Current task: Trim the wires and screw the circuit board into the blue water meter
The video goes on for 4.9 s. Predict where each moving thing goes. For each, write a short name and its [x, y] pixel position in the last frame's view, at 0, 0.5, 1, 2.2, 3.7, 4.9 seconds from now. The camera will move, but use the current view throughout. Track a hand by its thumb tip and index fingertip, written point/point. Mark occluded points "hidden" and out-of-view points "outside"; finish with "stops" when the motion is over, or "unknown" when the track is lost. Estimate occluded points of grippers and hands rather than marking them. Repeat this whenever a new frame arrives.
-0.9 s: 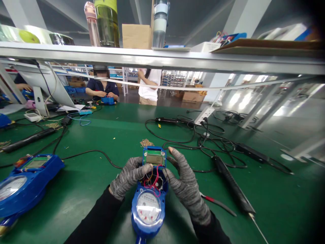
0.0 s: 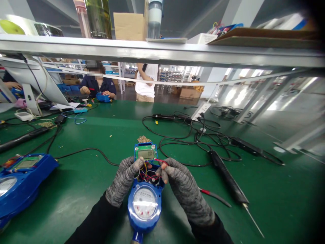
green LCD circuit board in blue holder: [146, 152] [145, 153] [146, 155] [141, 156] [142, 167] [142, 169]
red-handled cutting pliers: [209, 194] [209, 194] [209, 194] [207, 199] [159, 174] hidden
left hand: [144, 159]/[150, 156] [138, 153]/[148, 159] [142, 159]/[150, 156] [145, 167]/[148, 157] [138, 162]/[142, 165] [139, 164]/[144, 169]
right hand: [165, 166]/[163, 177] [163, 163]/[160, 174] [160, 167]/[155, 172] [218, 210]/[210, 195] [160, 161]/[157, 159] [150, 170]/[153, 171]

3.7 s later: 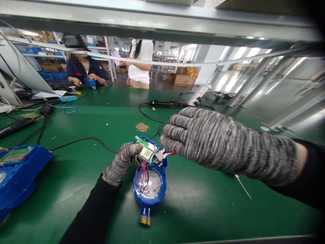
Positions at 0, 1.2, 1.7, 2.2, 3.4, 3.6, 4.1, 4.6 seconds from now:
red-handled cutting pliers: [168, 154] hidden [165, 157] [165, 157] [166, 159] [166, 159] [167, 161] [181, 160]
right hand: [168, 141]/[163, 141] [158, 150]/[160, 152] [163, 145]/[164, 145] [166, 145]/[164, 146] [169, 149]/[167, 150] [169, 150]/[168, 150] [173, 154]/[168, 151] [175, 163]/[173, 161]

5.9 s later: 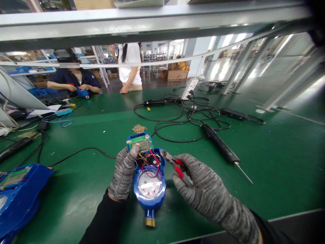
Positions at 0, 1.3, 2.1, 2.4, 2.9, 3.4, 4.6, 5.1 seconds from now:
left hand: [140, 145]/[144, 143] [146, 150]/[144, 146] [146, 152]/[142, 147] [146, 152]/[142, 147] [147, 151]/[145, 147] stops
right hand: [178, 172]/[175, 164] [169, 169]/[170, 161] [172, 170]/[172, 164] stops

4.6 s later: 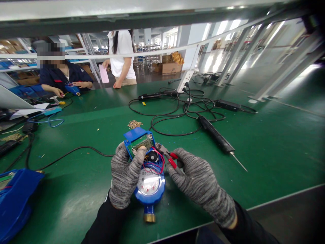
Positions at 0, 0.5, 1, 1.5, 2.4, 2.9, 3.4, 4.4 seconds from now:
green LCD circuit board in blue holder: [139, 143] [140, 143] [139, 142] [139, 145] [152, 147] stops
red-handled cutting pliers: [171, 159] [171, 158] [171, 158] [187, 145] [180, 146] [176, 146] [176, 147] [184, 139]
left hand: [144, 148]/[141, 143] [145, 147]/[143, 143] [145, 147]/[142, 143] [140, 146]/[145, 142] [145, 145]/[146, 147] [146, 144]/[149, 145] [148, 143]/[152, 148] [147, 144]/[149, 146]
right hand: [168, 162]/[169, 157] [169, 163]/[169, 156] [169, 163]/[169, 157] [185, 142]/[183, 149] [184, 137]/[173, 134] [177, 136]/[171, 137] [174, 138]/[172, 139] [185, 140]/[179, 135]

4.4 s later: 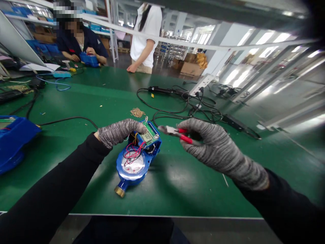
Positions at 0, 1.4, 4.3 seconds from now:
blue water meter: [135, 161] [135, 161] [148, 161]
green LCD circuit board in blue holder: [149, 134] [151, 135] [141, 121]
red-handled cutting pliers: [183, 135] [175, 147] [194, 149]
left hand: [145, 130]/[147, 132] [148, 131]/[149, 135] [147, 120]/[149, 119]
right hand: [183, 136]/[179, 130] [187, 146]/[175, 136] unknown

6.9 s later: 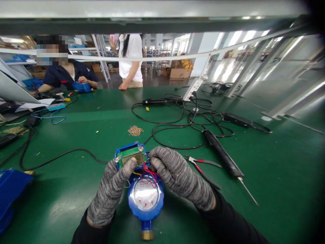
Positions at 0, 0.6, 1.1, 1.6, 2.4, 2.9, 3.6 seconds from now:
green LCD circuit board in blue holder: [132, 157] [122, 152] [122, 153] [126, 155] [127, 155] [129, 156] [120, 153]
left hand: [137, 160]/[137, 153] [125, 153]/[128, 151] [126, 154]/[129, 156] [131, 158]/[135, 156] [134, 158]/[135, 153] [137, 160]/[138, 155] [123, 156]/[125, 149]
right hand: [154, 160]/[148, 159] [156, 160]/[153, 150] [147, 158]/[146, 157] [147, 157]/[147, 158] [148, 162]/[145, 159] [149, 158]/[151, 163] [144, 153]/[139, 153]

